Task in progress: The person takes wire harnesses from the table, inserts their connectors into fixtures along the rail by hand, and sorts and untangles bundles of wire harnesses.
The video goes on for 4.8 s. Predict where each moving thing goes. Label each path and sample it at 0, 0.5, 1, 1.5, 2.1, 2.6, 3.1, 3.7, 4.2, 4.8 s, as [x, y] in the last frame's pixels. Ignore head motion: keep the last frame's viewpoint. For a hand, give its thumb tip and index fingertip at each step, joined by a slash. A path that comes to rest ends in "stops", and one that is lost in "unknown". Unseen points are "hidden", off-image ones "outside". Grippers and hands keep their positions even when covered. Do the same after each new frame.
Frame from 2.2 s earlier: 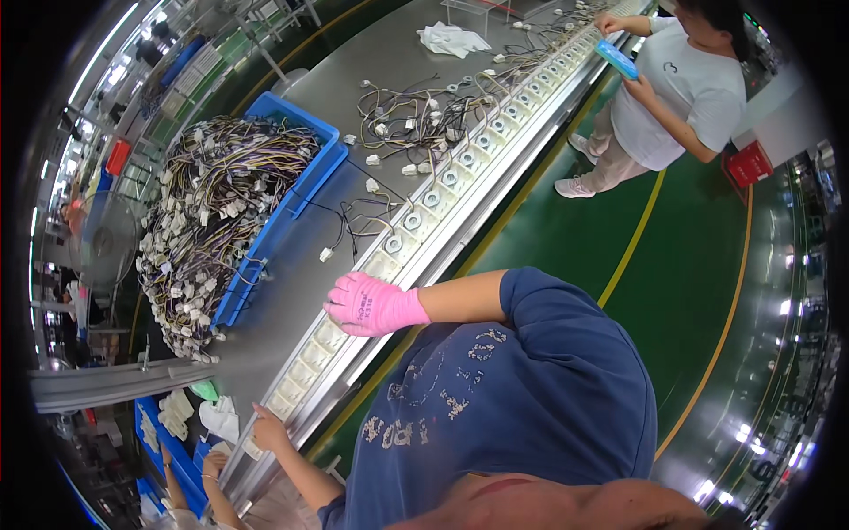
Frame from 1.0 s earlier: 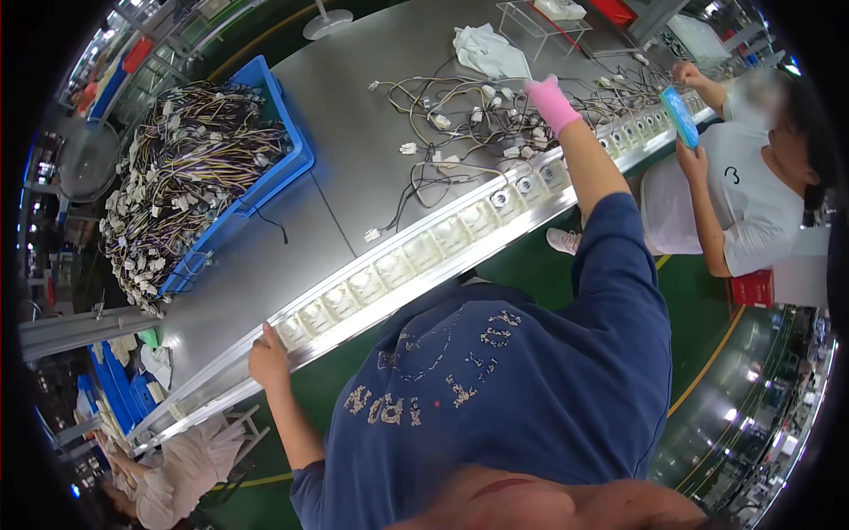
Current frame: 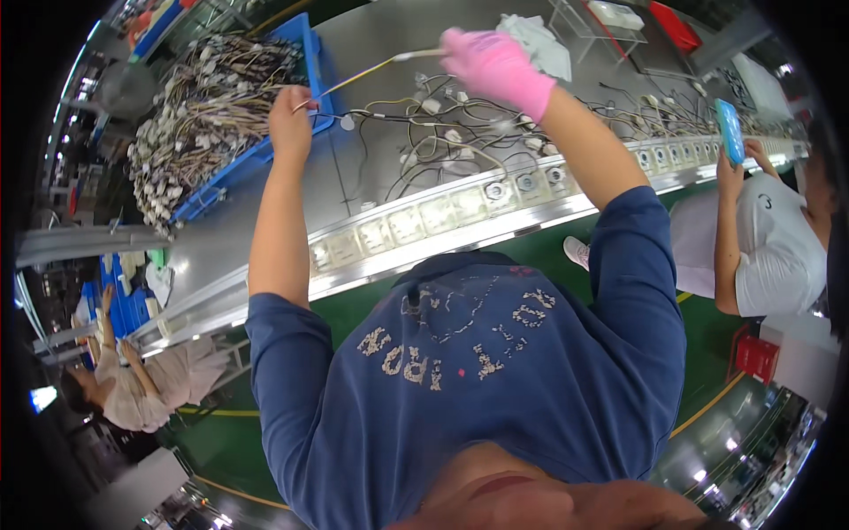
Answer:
wire harness with white connectors: [401, 58] [385, 74] [400, 133] [442, 157] [457, 165] [450, 157] [446, 148] [455, 154] [449, 153] [429, 155]
left hand: [312, 97]/[321, 100] [303, 134]/[315, 149] [390, 140]/[415, 143] [459, 191]/[448, 194] [461, 202]/[455, 196] [453, 206]/[451, 195] [455, 202]/[454, 190] [457, 198]/[450, 193] [462, 195]/[459, 189] [461, 197]/[459, 189]
right hand: [447, 58]/[456, 49] [464, 57]/[469, 45] [401, 177]/[405, 166] [468, 208]/[471, 187] [477, 216]/[468, 197] [469, 217]/[469, 205] [469, 204]/[454, 184] [481, 197]/[472, 188] [483, 192]/[477, 189] [466, 177]/[469, 173]

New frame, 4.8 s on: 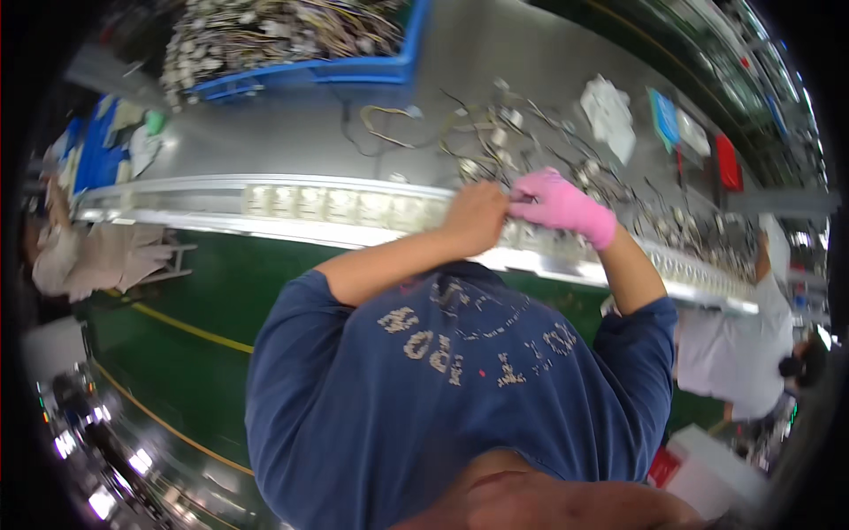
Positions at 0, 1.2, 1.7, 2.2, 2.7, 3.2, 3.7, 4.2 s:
wire harness with white connectors: [382, 126] [394, 118] [412, 101] [385, 100] [413, 84] [437, 86] [406, 75] [395, 119]
left hand: [499, 217]/[501, 209] [414, 136]/[413, 133] [228, 119]/[231, 118] [382, 117]/[388, 89] [348, 91]/[347, 103] [330, 99]/[323, 114] [283, 83]/[292, 85] [413, 117]/[431, 125]
right hand: [517, 203]/[520, 201] [435, 157]/[434, 143] [437, 95]/[443, 104] [393, 88]/[401, 93] [481, 88]/[475, 80] [528, 99]/[530, 106] [506, 97]/[507, 101] [416, 141]/[415, 114]

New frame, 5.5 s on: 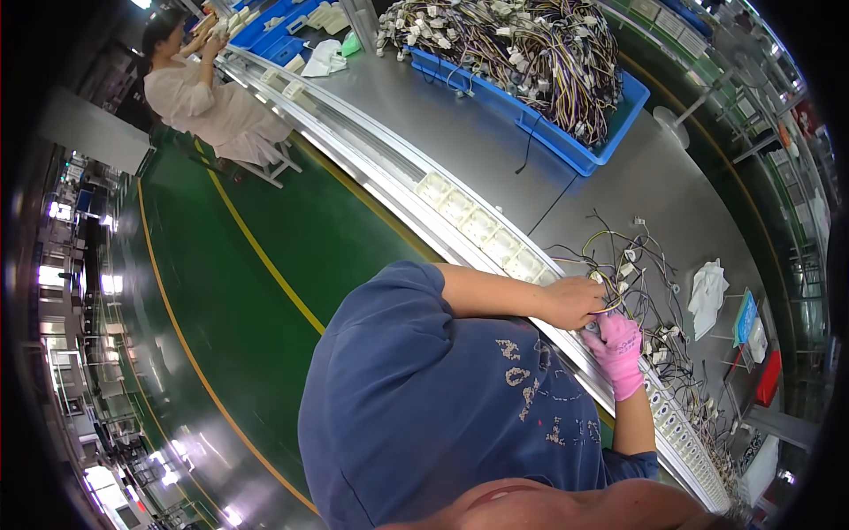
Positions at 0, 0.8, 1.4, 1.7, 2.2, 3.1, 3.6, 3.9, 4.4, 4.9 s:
wire harness with white connectors: hidden hidden hidden hidden hidden [653, 264] [642, 264] [635, 264] [675, 267] [675, 205]
left hand: [590, 320]/[592, 314] [580, 313]/[587, 305] [589, 314]/[593, 306] [589, 318]/[590, 308] [590, 319]/[595, 313] [579, 308]/[587, 299] [596, 115]/[575, 78] [588, 204]/[582, 176] [618, 225]/[619, 219] [656, 252]/[668, 231]
right hand: [586, 333]/[598, 322] [580, 329]/[590, 316] [607, 317]/[610, 290] [602, 321]/[603, 291] [606, 322]/[609, 319] [613, 314]/[618, 306] [661, 280]/[673, 267] [651, 275]/[658, 271] [736, 254]/[730, 251] [702, 207]/[698, 201]

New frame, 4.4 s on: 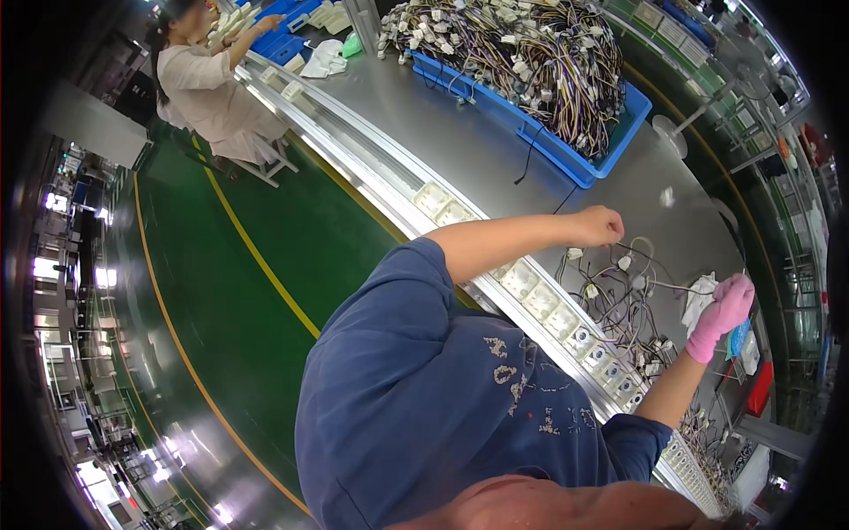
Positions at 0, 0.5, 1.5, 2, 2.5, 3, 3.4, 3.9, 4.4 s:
wire harness with white connectors: [670, 282] [673, 224] [633, 242] [598, 254] [576, 237] [576, 252] [572, 275] [577, 270] [583, 267]
left hand: [615, 239]/[616, 233] [653, 269]/[665, 248] [543, 173]/[524, 184] [596, 232]/[578, 255] [569, 181]/[587, 210] [585, 252]/[585, 266] [559, 310]/[557, 303] [555, 310]/[558, 304] [558, 316]/[564, 308]
right hand: [731, 270]/[725, 267] [701, 229]/[697, 223] [711, 256]/[706, 249] [586, 247]/[588, 218] [590, 264]/[595, 249] [578, 280]/[588, 268] [555, 325]/[568, 321] [560, 326]/[569, 313] [581, 322]/[585, 290]

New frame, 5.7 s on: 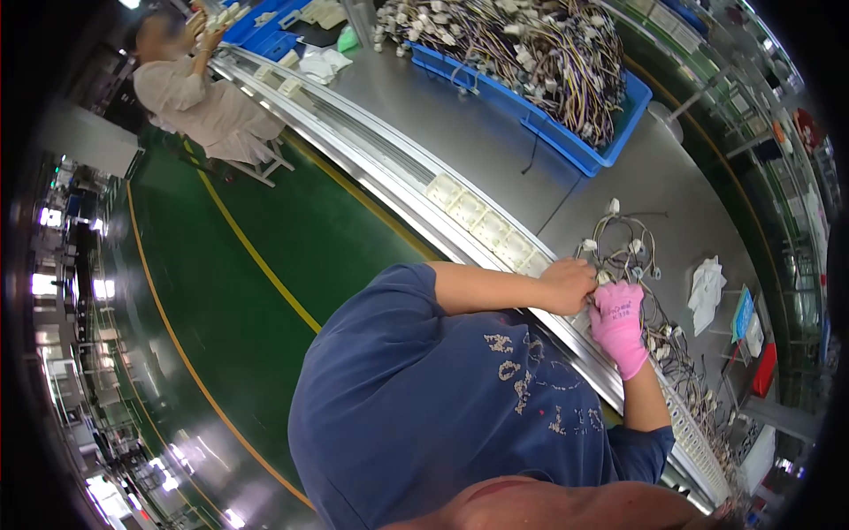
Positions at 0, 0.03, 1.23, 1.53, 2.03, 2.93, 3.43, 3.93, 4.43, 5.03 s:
wire harness with white connectors: [637, 241] [637, 241] [632, 246] [636, 244] [647, 260] [567, 210] [549, 221] [547, 227] [562, 232] [572, 252]
left hand: [583, 305]/[587, 299] [582, 303]/[586, 298] [575, 300]/[578, 295] [584, 290]/[586, 285] [620, 289]/[596, 306] [582, 222]/[578, 239] [551, 279]/[552, 274] [550, 278]/[557, 270] [553, 284]/[559, 277] [555, 275]/[556, 269]
right hand: [593, 312]/[594, 306] [594, 310]/[594, 303] [649, 256]/[660, 243] [657, 243]/[654, 247] [708, 218]/[699, 200] [577, 259]/[589, 247] [552, 297]/[562, 286] [555, 292]/[564, 280] [566, 295]/[565, 260] [564, 291]/[572, 279]

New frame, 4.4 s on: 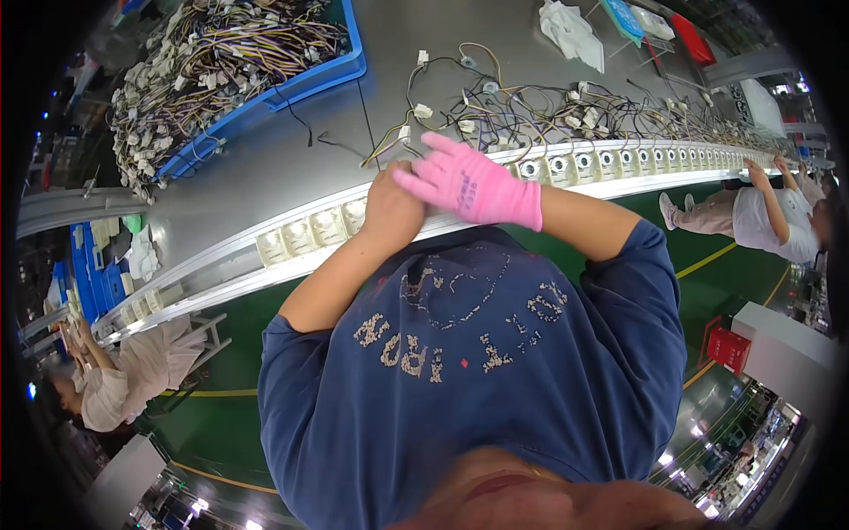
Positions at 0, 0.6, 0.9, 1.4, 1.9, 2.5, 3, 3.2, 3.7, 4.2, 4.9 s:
wire harness with white connectors: [385, 148] [415, 147] [410, 141] [408, 139] [403, 123] [403, 123] [403, 123] [403, 123] [403, 123] [403, 123] hidden
wire harness with white connectors: [482, 66] [482, 66] [482, 66] [482, 66] [469, 56] [473, 54] [445, 43] [465, 54] [419, 87] [427, 58] [371, 125]
right hand: [440, 194]/[401, 175] [441, 186]/[437, 169] [441, 191]/[432, 178] [450, 178]/[448, 171] [475, 49]/[472, 37] [493, 62]/[491, 56] [476, 23]/[472, 27] [469, 27]/[466, 30] [388, 84]/[378, 81] [570, 46]/[571, 31] [380, 171]/[380, 142]

